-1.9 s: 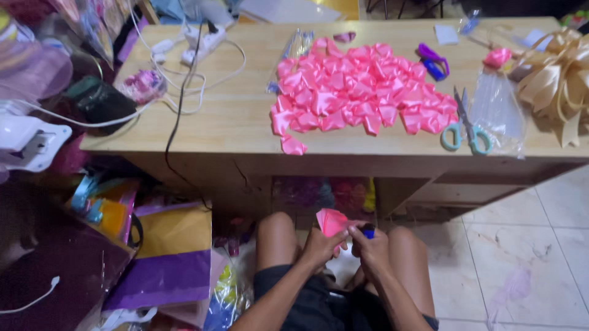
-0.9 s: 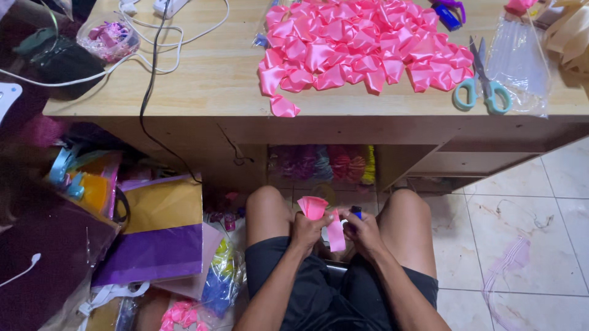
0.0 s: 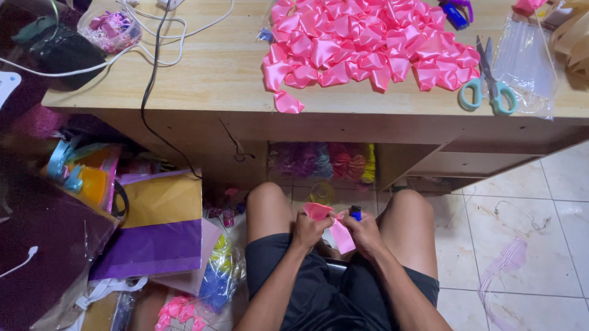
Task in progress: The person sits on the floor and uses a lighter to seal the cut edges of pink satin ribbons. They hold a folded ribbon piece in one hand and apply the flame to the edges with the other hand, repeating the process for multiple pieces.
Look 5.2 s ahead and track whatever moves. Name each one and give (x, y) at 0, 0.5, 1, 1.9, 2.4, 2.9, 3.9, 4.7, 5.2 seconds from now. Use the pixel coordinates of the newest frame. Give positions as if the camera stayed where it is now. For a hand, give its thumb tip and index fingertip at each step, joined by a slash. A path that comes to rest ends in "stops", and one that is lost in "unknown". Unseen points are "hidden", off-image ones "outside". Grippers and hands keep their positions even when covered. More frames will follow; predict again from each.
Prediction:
blue lighter: (355, 213) (349, 222) (349, 225) (348, 226) (352, 217) (358, 213) (357, 216) (352, 221) (357, 216)
stack of pink ribbon strips: (317, 211) (307, 202) (310, 204) (311, 206) (314, 208) (322, 210) (308, 208) (307, 205) (312, 209)
pink satin ribbon piece: (341, 234) (335, 231) (337, 234) (337, 235) (340, 234) (342, 229) (332, 202) (329, 204) (334, 206)
left hand: (334, 222)/(332, 215) (330, 215)/(325, 209) (333, 217)/(329, 213) (335, 219)/(331, 213) (333, 221)/(330, 216) (334, 228)/(330, 223) (334, 213)/(319, 203) (328, 213)/(321, 209) (333, 215)/(322, 203)
right hand: (337, 214)/(338, 213) (350, 205)/(340, 218) (347, 214)/(345, 231) (346, 213)/(347, 234) (339, 218)/(342, 223) (344, 212)/(347, 219) (337, 215)/(342, 211) (333, 223)/(334, 213) (336, 218)/(344, 214)

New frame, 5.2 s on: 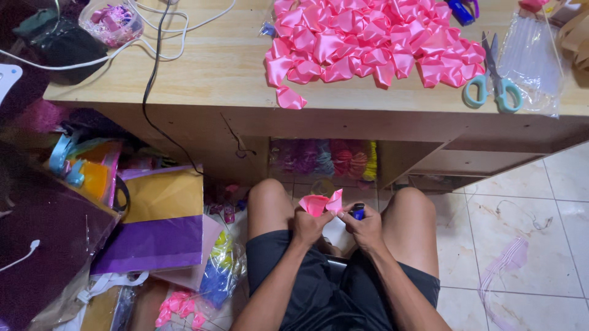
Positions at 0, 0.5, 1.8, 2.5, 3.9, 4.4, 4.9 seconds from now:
blue lighter: (358, 212) (351, 217) (349, 221) (355, 213) (384, 166) (360, 208) (358, 209)
left hand: (335, 211)/(323, 199) (330, 212)/(318, 201) (334, 216)/(325, 208) (337, 218)/(330, 208) (329, 210)/(335, 207) (342, 213)/(336, 214) (334, 205)/(331, 209)
right hand: (338, 214)/(345, 211) (357, 200)/(343, 215) (349, 206)/(343, 221) (341, 211)/(345, 217) (366, 161)/(364, 155) (343, 203)/(346, 207) (341, 209)/(344, 209)

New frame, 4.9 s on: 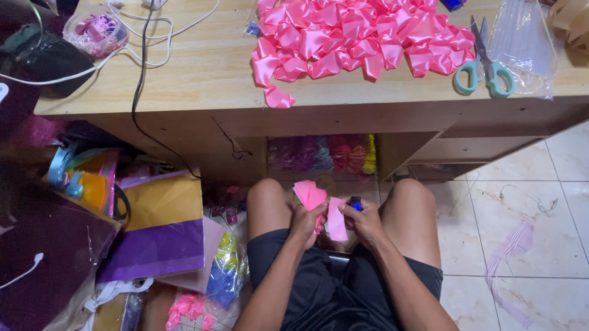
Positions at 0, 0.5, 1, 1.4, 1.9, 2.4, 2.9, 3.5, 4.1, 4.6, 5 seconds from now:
blue lighter: (355, 204) (354, 205) (354, 207) (352, 207) (351, 207) (351, 206) (347, 217) (345, 218) (344, 216) (348, 209) (356, 204)
stack of pink ribbon strips: (309, 196) (312, 198) (312, 199) (312, 200) (313, 202) (314, 206) (308, 197) (309, 198) (310, 199) (313, 201) (320, 203)
left hand: (331, 202)/(328, 206) (339, 211)/(331, 205) (334, 211)/(328, 203) (333, 214)/(329, 204) (333, 215)/(330, 207) (331, 217)/(330, 213) (329, 211)/(326, 205) (328, 213)/(325, 206) (331, 214)/(326, 208) (329, 218)/(325, 215) (334, 222)/(327, 220)
right hand: (338, 205)/(342, 205) (337, 206)/(340, 208) (337, 208)/(341, 213) (336, 209)/(340, 212) (336, 211)/(338, 211) (338, 205)/(339, 207) (343, 202)/(346, 224) (344, 208)/(343, 224) (344, 205)/(345, 224) (334, 212)/(340, 217) (342, 204)/(346, 211)

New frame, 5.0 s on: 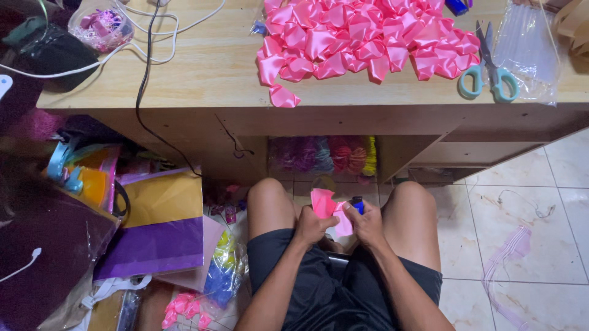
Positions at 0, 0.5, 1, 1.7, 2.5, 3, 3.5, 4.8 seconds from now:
blue lighter: (358, 205) (358, 204) (354, 210) (356, 209) (356, 207) (351, 214) (358, 208) (348, 217)
stack of pink ribbon strips: (322, 203) (323, 203) (302, 196) (310, 200) (314, 202) (307, 198) (314, 202) (309, 199)
pink satin ribbon piece: (342, 220) (342, 216) (327, 199) (332, 196) (332, 198) stops
left hand: (335, 222)/(328, 220) (335, 221)/(325, 221) (320, 208)/(313, 209) (333, 210)/(324, 206) (334, 209)/(325, 209) (329, 208)/(322, 206) (334, 210)/(325, 208) (334, 217)/(325, 203)
right hand: (343, 205)/(348, 212) (347, 201)/(349, 207) (341, 210)/(339, 201) (336, 207)/(340, 206) (337, 208)/(340, 206) (331, 217)/(332, 207) (337, 211)/(343, 205) (347, 205)/(343, 222)

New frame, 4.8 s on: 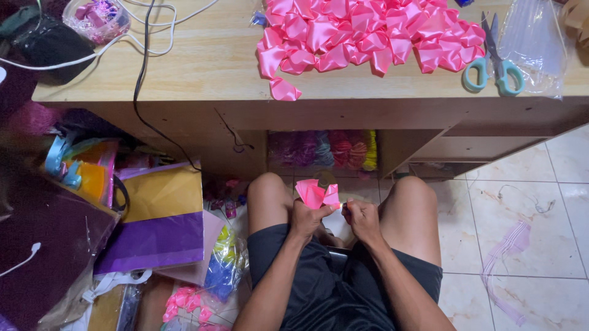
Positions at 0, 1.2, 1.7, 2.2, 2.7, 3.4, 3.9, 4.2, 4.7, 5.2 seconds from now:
blue lighter: (348, 212) (353, 205) (354, 206) (369, 189) (427, 132) (355, 202) (355, 203) (355, 203) (363, 200) (357, 204)
stack of pink ribbon strips: (309, 194) (314, 195) (314, 195) (318, 195) (315, 192) (319, 194) (322, 195) (319, 195) (308, 190) (310, 192)
pink satin ribbon piece: (331, 196) (334, 197) (333, 196) (354, 204) hidden hidden hidden hidden hidden hidden
left hand: (334, 212)/(325, 198) (334, 213)/(329, 204) (332, 213)/(327, 208) (338, 207)/(335, 202) (331, 201)/(333, 202) (336, 206)/(335, 207) (342, 211)/(338, 209) (338, 206)/(335, 207) (329, 198)/(326, 204) (334, 204)/(328, 199)
right hand: (347, 200)/(343, 218) (338, 204)/(340, 207) (340, 201)/(345, 214) (351, 189)/(354, 193) (407, 124)/(401, 118) (332, 200)/(335, 194) (335, 200)/(337, 196) (335, 200)/(339, 196) (344, 196)/(347, 196) (340, 202)/(339, 203)

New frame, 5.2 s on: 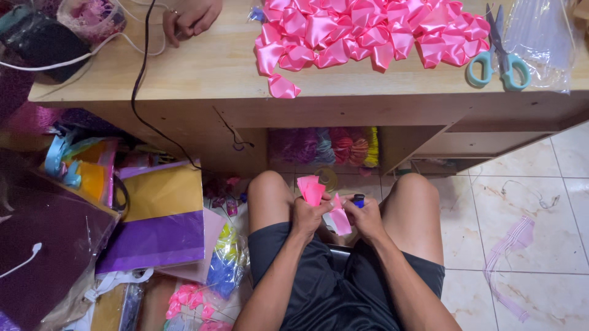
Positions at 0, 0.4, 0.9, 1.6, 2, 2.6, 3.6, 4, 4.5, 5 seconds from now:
stack of pink ribbon strips: (310, 190) (311, 193) (313, 195) (316, 201) stops

